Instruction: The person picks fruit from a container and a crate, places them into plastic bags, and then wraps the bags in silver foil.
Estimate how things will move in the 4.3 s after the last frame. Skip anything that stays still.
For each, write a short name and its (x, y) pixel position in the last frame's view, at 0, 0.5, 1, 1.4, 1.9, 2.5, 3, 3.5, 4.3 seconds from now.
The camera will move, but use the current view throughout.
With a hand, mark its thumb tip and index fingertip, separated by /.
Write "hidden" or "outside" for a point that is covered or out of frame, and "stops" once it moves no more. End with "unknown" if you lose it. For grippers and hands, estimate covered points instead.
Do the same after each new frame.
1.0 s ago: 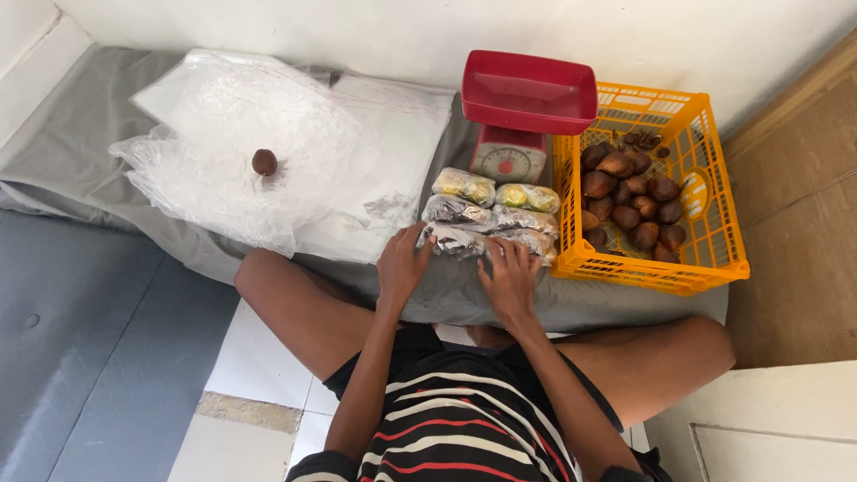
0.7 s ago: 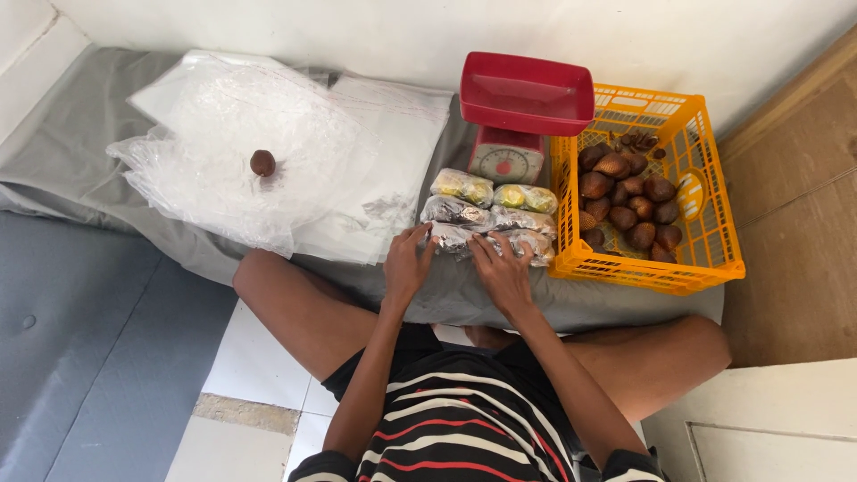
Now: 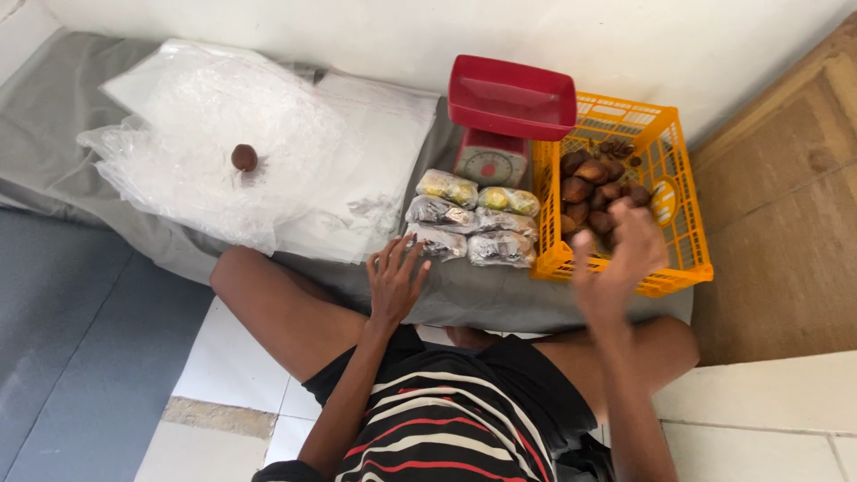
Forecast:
left hand: (428, 261)/(423, 242) (432, 268)/(424, 243) (430, 269)/(424, 242) (431, 271)/(423, 246) (430, 265)/(424, 242) (426, 265)/(420, 245) (427, 268)/(420, 248) (427, 263)/(418, 239) (541, 223)/(549, 189)
right hand: (580, 233)/(617, 207) (660, 213)/(662, 209) (639, 219)/(644, 220) (602, 185)/(610, 179) (608, 198)/(605, 189) (595, 188)/(599, 187) (561, 207)/(575, 182) (560, 211)/(580, 184) (567, 196)/(601, 184)

